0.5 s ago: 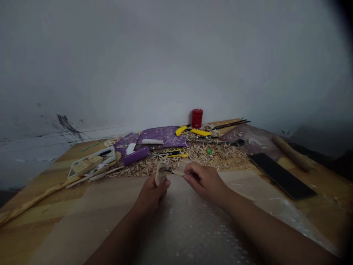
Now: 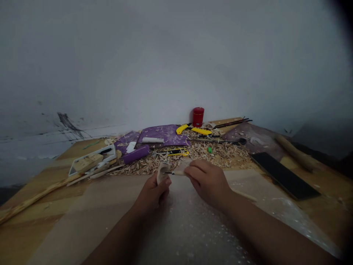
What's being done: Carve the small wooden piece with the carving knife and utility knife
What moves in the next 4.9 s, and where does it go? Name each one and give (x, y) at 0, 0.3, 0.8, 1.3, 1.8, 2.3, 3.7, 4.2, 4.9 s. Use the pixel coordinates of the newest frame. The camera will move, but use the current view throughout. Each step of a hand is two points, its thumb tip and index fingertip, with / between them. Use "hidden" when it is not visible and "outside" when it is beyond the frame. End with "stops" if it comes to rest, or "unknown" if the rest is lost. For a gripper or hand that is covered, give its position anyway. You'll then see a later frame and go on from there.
wooden-handled carving knife: (183, 174) (181, 173) (183, 175) (183, 175) (180, 178) (180, 178) (178, 181) (181, 177) (178, 181)
left hand: (169, 179)/(168, 184) (170, 179)/(166, 186) (167, 178)/(164, 182) (168, 179)/(164, 183) (170, 183)/(164, 184) (170, 183)/(162, 187) (174, 181)/(165, 183) (171, 183)/(163, 185) (173, 186)/(166, 189)
right hand: (190, 174)/(184, 174) (189, 175)/(182, 172) (189, 180)/(182, 172) (188, 179)/(181, 175) (187, 184)/(179, 175) (185, 181)/(176, 175) (183, 186)/(175, 184) (185, 181)/(179, 177) (185, 184)/(179, 184)

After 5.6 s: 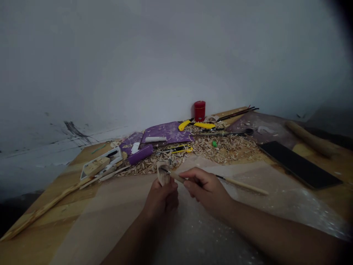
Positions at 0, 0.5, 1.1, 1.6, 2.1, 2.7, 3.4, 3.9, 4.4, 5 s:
small carved wooden piece: (163, 177) (166, 178) (166, 177) (169, 177) (166, 174) (165, 172) (183, 184) (161, 178) (153, 172) (154, 169)
wooden-handled carving knife: (180, 180) (183, 178) (187, 177) (188, 177) (181, 184) (178, 180) (193, 165) (185, 176) (181, 179) (180, 188)
left hand: (177, 182)/(170, 187) (179, 188)/(172, 192) (181, 184)/(173, 188) (181, 188)/(173, 190) (181, 179)/(173, 187) (178, 177)/(172, 186) (182, 194)/(185, 181) (170, 178)/(177, 174) (150, 168)/(161, 167) (160, 169)/(164, 172)
right hand: (186, 182)/(180, 177) (191, 182)/(184, 180) (192, 180)/(185, 179) (195, 179)/(189, 180) (187, 187)/(179, 184) (183, 182)/(179, 182) (188, 175)/(189, 174) (180, 183)/(180, 184) (190, 184)/(183, 177) (188, 191)/(183, 192)

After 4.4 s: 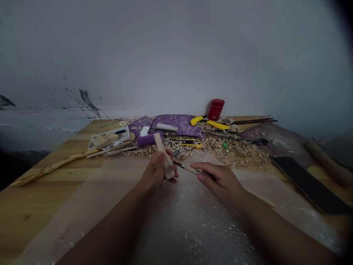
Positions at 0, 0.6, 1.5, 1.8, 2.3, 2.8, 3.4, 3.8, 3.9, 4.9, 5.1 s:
small carved wooden piece: (164, 157) (166, 154) (165, 158) (162, 158) (161, 157) (168, 159) (158, 156) (161, 157) (161, 157) (171, 161) (168, 163)
wooden-handled carving knife: (191, 170) (187, 178) (183, 182) (180, 181) (184, 181) (184, 185) (177, 181) (184, 180) stops
left hand: (164, 152)/(172, 154) (172, 155)/(174, 160) (170, 152)/(171, 160) (165, 151)/(168, 158) (165, 150)/(167, 160) (172, 157)/(174, 167) (158, 148)/(163, 157) (164, 152)/(167, 160) (166, 152)/(168, 161) (176, 162)/(175, 171) (173, 158)/(174, 168)
right hand: (200, 176)/(193, 169) (196, 184)/(190, 183) (192, 192)/(187, 191) (191, 193)/(182, 185) (190, 187)/(184, 185) (194, 190)/(189, 196) (186, 191)/(178, 189) (195, 187)/(185, 181) (194, 188)/(185, 182) (190, 186)/(181, 183) (193, 186)/(190, 188)

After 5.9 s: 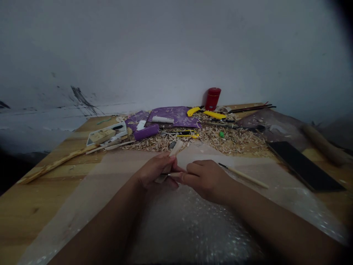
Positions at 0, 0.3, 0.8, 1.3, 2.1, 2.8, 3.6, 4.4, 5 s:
small carved wooden piece: (170, 160) (170, 164) (169, 165) (157, 154) (162, 150) (146, 146) (161, 152) (148, 149) (163, 155)
wooden-handled carving knife: (178, 174) (180, 176) (180, 178) (180, 175) (177, 177) (176, 166) (177, 175) (169, 171) (179, 176)
left hand: (177, 157)/(176, 167) (178, 161)/(177, 171) (177, 160)/(177, 172) (162, 150)/(164, 161) (165, 147)/(167, 161) (146, 138)/(154, 150) (163, 146)/(166, 159) (145, 137)/(154, 150) (165, 151)/(169, 165)
right hand: (185, 180)/(183, 181) (188, 178)/(189, 183) (189, 182)/(182, 184) (190, 179)/(184, 176) (185, 183)/(172, 180) (185, 172)/(174, 165) (185, 181)/(174, 181) (177, 179)/(167, 172) (187, 181)/(174, 183)

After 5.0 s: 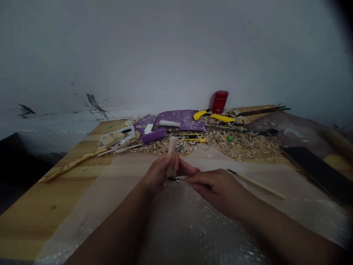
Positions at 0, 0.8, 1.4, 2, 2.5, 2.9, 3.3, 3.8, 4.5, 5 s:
small carved wooden piece: (171, 159) (162, 155) (158, 152) (176, 186) (176, 168) (166, 164) (169, 167) (174, 166) (167, 167) (174, 164)
wooden-handled carving knife: (186, 180) (180, 179) (177, 177) (205, 154) (198, 159) (192, 161) (184, 166) (189, 171) (184, 168) (190, 169)
left hand: (173, 155)/(176, 169) (160, 144)/(168, 158) (155, 143)/(163, 154) (192, 168)/(194, 181) (175, 159)/(185, 161) (151, 144)/(171, 155) (157, 147)/(178, 160) (167, 150)/(182, 165) (158, 145)/(175, 159) (173, 150)/(180, 167)
right hand: (195, 186)/(181, 187) (188, 188)/(177, 182) (185, 184)/(173, 178) (197, 163)/(195, 148) (194, 167)/(195, 164) (192, 168)/(190, 167) (196, 177)/(183, 163) (200, 180)/(184, 167) (193, 178)/(181, 165) (201, 180)/(185, 166)

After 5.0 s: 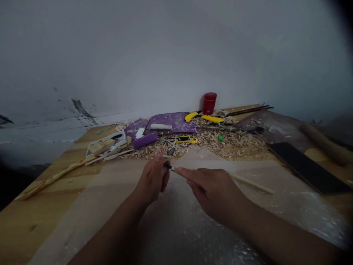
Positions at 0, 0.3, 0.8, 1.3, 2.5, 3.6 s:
small carved wooden piece: (164, 169) (162, 172) (159, 174) (165, 169) (165, 173) (163, 172)
wooden-handled carving knife: (181, 173) (176, 173) (173, 172) (182, 174) stops
left hand: (162, 156)/(171, 172) (155, 154)/(170, 166) (153, 152)/(170, 164) (160, 156)/(172, 172) (157, 156)/(174, 176) (155, 154)/(172, 173)

